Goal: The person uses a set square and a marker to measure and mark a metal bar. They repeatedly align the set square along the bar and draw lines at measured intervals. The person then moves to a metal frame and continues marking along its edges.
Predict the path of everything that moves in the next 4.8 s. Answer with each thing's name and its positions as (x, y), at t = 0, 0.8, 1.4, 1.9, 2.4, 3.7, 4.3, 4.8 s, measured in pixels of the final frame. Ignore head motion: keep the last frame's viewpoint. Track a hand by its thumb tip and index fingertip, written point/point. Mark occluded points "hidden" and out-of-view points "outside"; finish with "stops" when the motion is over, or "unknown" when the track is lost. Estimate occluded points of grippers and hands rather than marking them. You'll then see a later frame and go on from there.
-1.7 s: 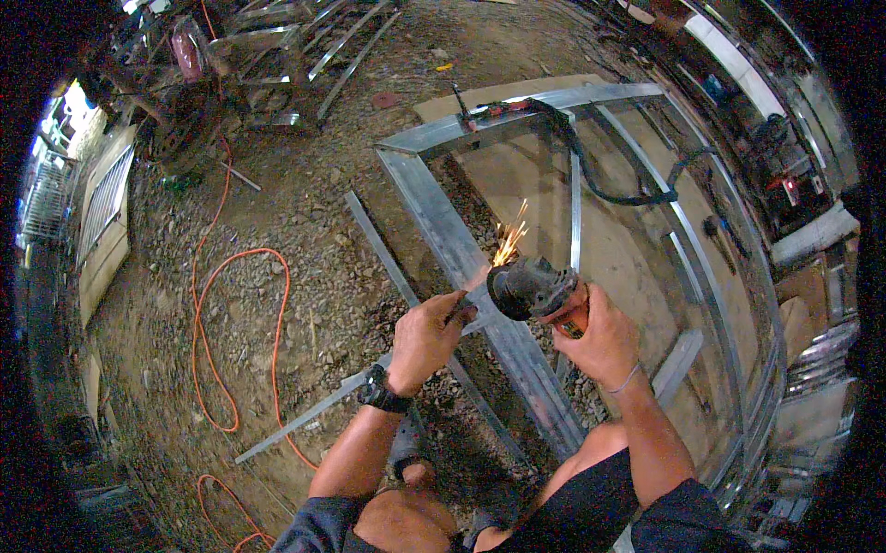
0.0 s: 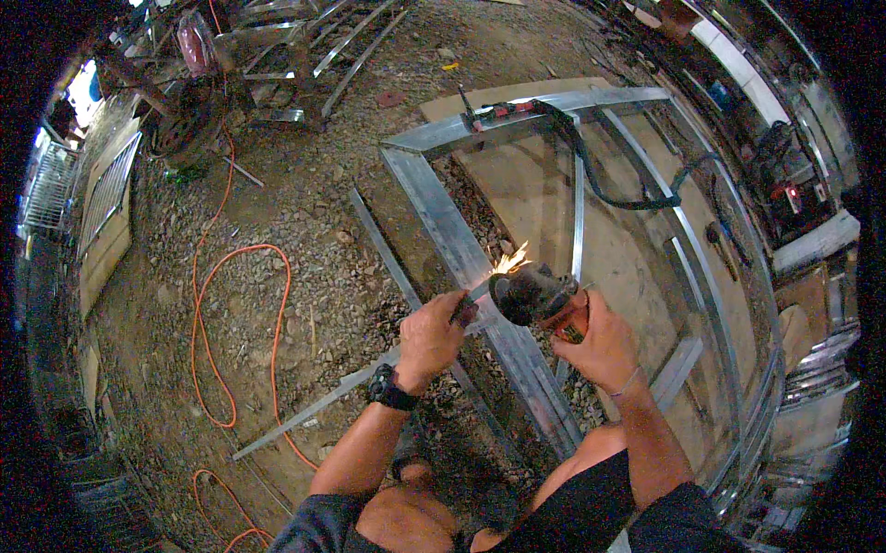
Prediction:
orange and black angle grinder: (565, 314) (568, 306) (580, 313) (567, 312) (606, 310) (577, 277) (539, 261) (544, 222)
long flat metal bar: (357, 377) (357, 374) (358, 373) (355, 375) (326, 375) (358, 344) stops
left hand: (468, 311)/(463, 294) (466, 293)/(458, 302) (473, 299)/(464, 284) (473, 303)/(465, 287) (450, 288)/(451, 253) (545, 393)/(591, 366) (556, 341)/(535, 319) (380, 362)/(355, 325)
right hand: (560, 341)/(580, 304) (560, 333)/(586, 300) (561, 335)/(573, 307) (553, 336)/(559, 313) (587, 308)/(604, 292) (576, 263)/(566, 270) (519, 289)/(533, 274) (534, 242)/(547, 236)

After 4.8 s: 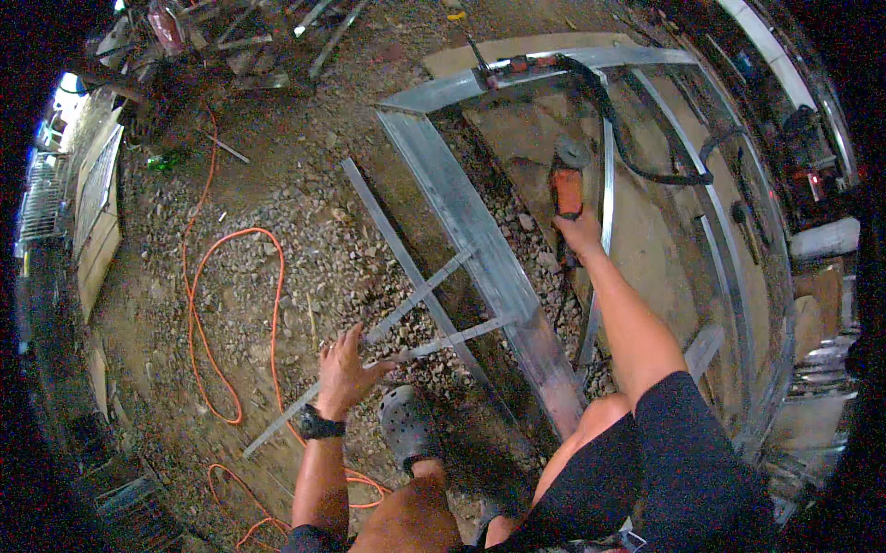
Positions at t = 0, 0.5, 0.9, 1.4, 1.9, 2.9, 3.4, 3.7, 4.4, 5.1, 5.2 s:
long flat metal bar: (365, 343) (369, 349) (375, 351) (329, 316) hidden hidden hidden hidden hidden hidden hidden
short flat metal bar: (442, 343) (442, 343) (447, 351) (427, 288) outside hidden hidden hidden hidden outside outside
left hand: (386, 361)/(357, 322) (391, 361)/(380, 353) (398, 368)/(391, 363) (361, 348)/(355, 349) unknown
right hand: (556, 219)/(570, 211) (571, 267)/(580, 246) (608, 439)/(617, 423) (564, 451)/(589, 423) (488, 475)/(402, 340) unknown

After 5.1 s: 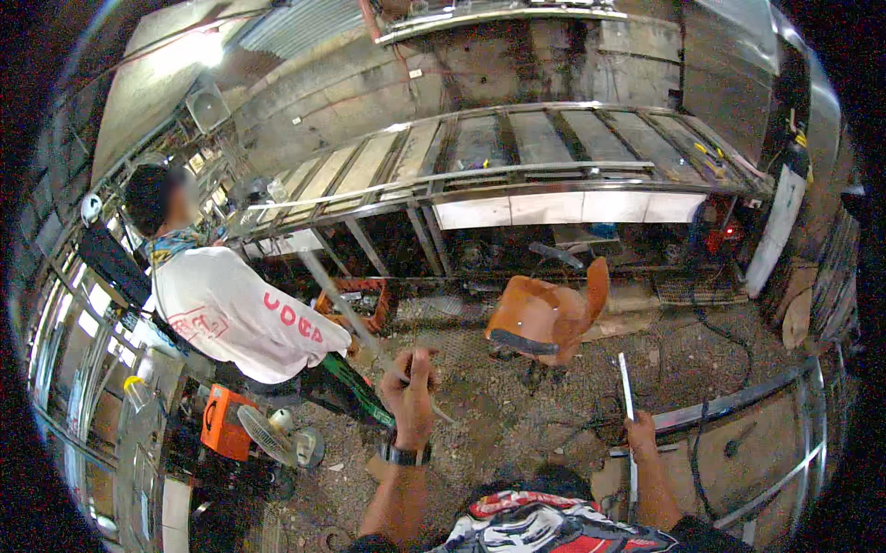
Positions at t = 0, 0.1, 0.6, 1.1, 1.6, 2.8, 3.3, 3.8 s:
long flat metal bar: (395, 371) (383, 329) (332, 213) (330, 203) (341, 186) (405, 166) (413, 156) (412, 145)
short flat metal bar: (631, 418) (617, 404) (511, 263) (485, 187) (466, 148) (464, 139) stops
triangular metal set square: hidden hidden (453, 172) (453, 172) (453, 172) (456, 153) (413, 143) (409, 131)
left hand: (420, 348)/(433, 352) (406, 311)/(419, 316) (353, 203)/(361, 210) (340, 195)/(346, 198) (351, 183)/(355, 187) (410, 161)/(404, 166) (417, 160)/(411, 158) (413, 150)/(414, 156)
right hand: (625, 421)/(632, 412) (612, 419)/(620, 405) (519, 285)/(521, 283) (486, 201)/(493, 193) (468, 158)/(474, 151) (457, 152)/(458, 153) (418, 140)/(421, 144) (417, 127)/(418, 130)

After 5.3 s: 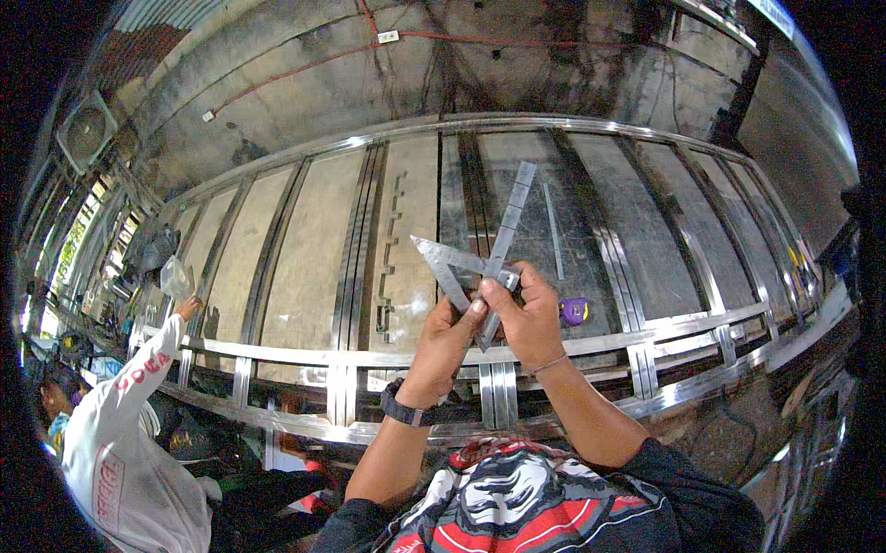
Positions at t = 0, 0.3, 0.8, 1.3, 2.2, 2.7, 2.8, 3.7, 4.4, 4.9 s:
long flat metal bar: (482, 307) (474, 308) (468, 316) (464, 316) (469, 315) (444, 298) (443, 300) (430, 313) (451, 320) (476, 317)
triangular metal set square: (467, 275) (461, 279) (452, 276) (448, 280) (454, 273) (427, 251) (425, 253) (414, 270) (440, 286) (461, 289)
left hand: (481, 300)/(486, 293) (475, 304)/(481, 300) (463, 301)/(473, 292) (463, 305)/(472, 295) (471, 301)/(473, 290) (444, 269)/(452, 264) (441, 270)/(449, 264) (436, 280)/(446, 282) (456, 294)/(462, 297) (478, 296)/(483, 298)
right hand: (485, 285)/(490, 278) (481, 293)/(486, 279) (475, 290)/(475, 284) (471, 289)/(474, 290) (479, 276)/(480, 278) (448, 248)/(449, 252) (445, 249)/(447, 253) (487, 311)/(486, 281) (713, 519)/(687, 530) (558, 268)/(556, 273)

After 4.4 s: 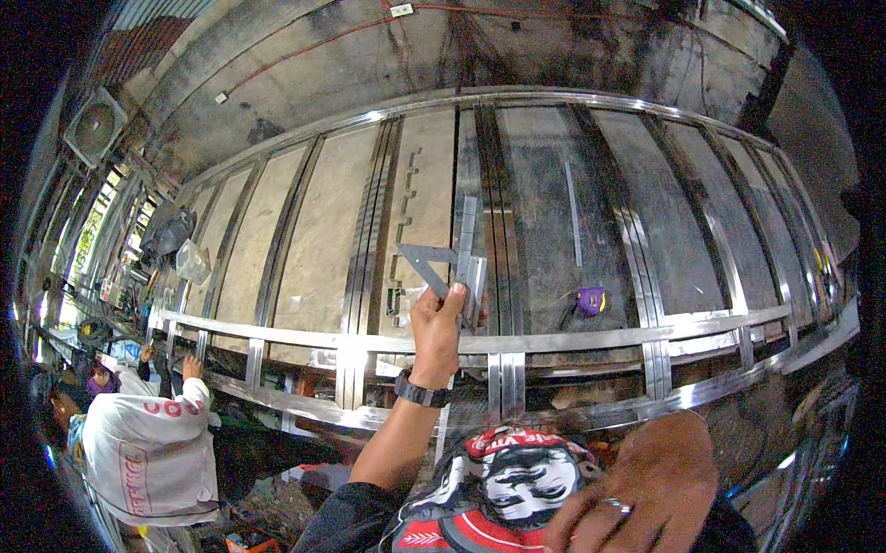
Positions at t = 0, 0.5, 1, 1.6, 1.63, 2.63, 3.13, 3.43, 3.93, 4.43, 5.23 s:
long flat metal bar: (457, 311) (485, 308) (499, 321) (497, 325) (497, 325) (528, 327) (526, 325) (527, 327) (526, 326) (519, 322) (503, 331)
triangular metal set square: (448, 272) (476, 271) (490, 292) (489, 294) (489, 294) (519, 293) (518, 291) (519, 292) (519, 291) (510, 288) (503, 278)
dark marker pen: hidden (583, 254) (562, 272) (558, 285) (560, 284) (568, 271) (567, 272) (568, 274) (564, 282) (573, 279) (556, 279)
left hand: (463, 283)/(471, 286) (489, 285)/(494, 287) (500, 303)/(506, 312) (503, 305)/(507, 312) (501, 308)/(506, 314) (533, 311)/(536, 318) (531, 311)/(537, 315) (532, 313)/(536, 316) (532, 311)/(536, 316) (522, 308)/(528, 313) (507, 335)/(513, 339)
right hand: outside (579, 257)/(577, 261) (561, 276)/(563, 271) (574, 288)/(567, 275) (578, 287)/(571, 276) (554, 283)/(545, 274) (556, 284)/(545, 276) (557, 285)/(548, 279) (568, 286)/(556, 281) (563, 285)/(556, 279) (526, 280)/(535, 279)

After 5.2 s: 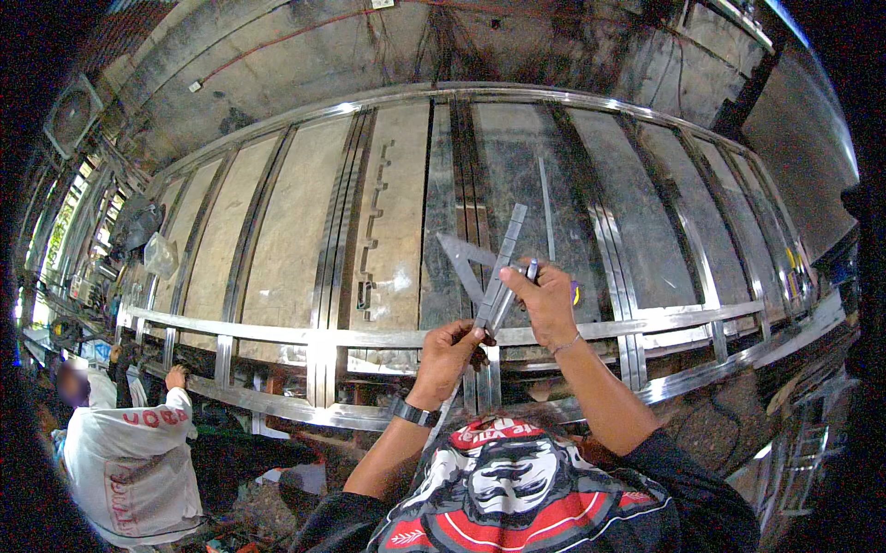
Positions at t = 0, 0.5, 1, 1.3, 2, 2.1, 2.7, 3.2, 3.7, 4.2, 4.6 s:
long flat metal bar: (479, 325) (481, 306) (476, 296) (474, 284) (459, 269) (460, 268) (460, 272) (461, 271) (463, 273) (464, 279) (478, 286)
triangular metal set square: (478, 272) (462, 299) (461, 290) (457, 279) (439, 259) (439, 258) (441, 261) (442, 261) (444, 263) (448, 271) (460, 281)
dark marker pen: (532, 272) (515, 298) (514, 292) (516, 279) (505, 258) (506, 257) (509, 264) (508, 263) (509, 266) (518, 272) (519, 255)
left hand: (483, 330)/(488, 334) (482, 311)/(480, 310) (476, 303)/(474, 299) (475, 287)/(473, 281) (461, 265)/(461, 257) (461, 266)/(461, 256) (463, 274)/(463, 260) (464, 275)/(463, 262) (466, 277)/(466, 264) (464, 283)/(466, 269) (479, 292)/(480, 282)
right hand: (503, 274)/(510, 273) (487, 304)/(488, 305) (487, 295)/(485, 293) (485, 281)/(484, 279) (473, 257)/(469, 259) (472, 257)/(471, 259) (474, 262)/(473, 265) (475, 262)/(470, 260) (475, 263)/(472, 260) (527, 251)/(493, 247) (508, 266)/(500, 251)

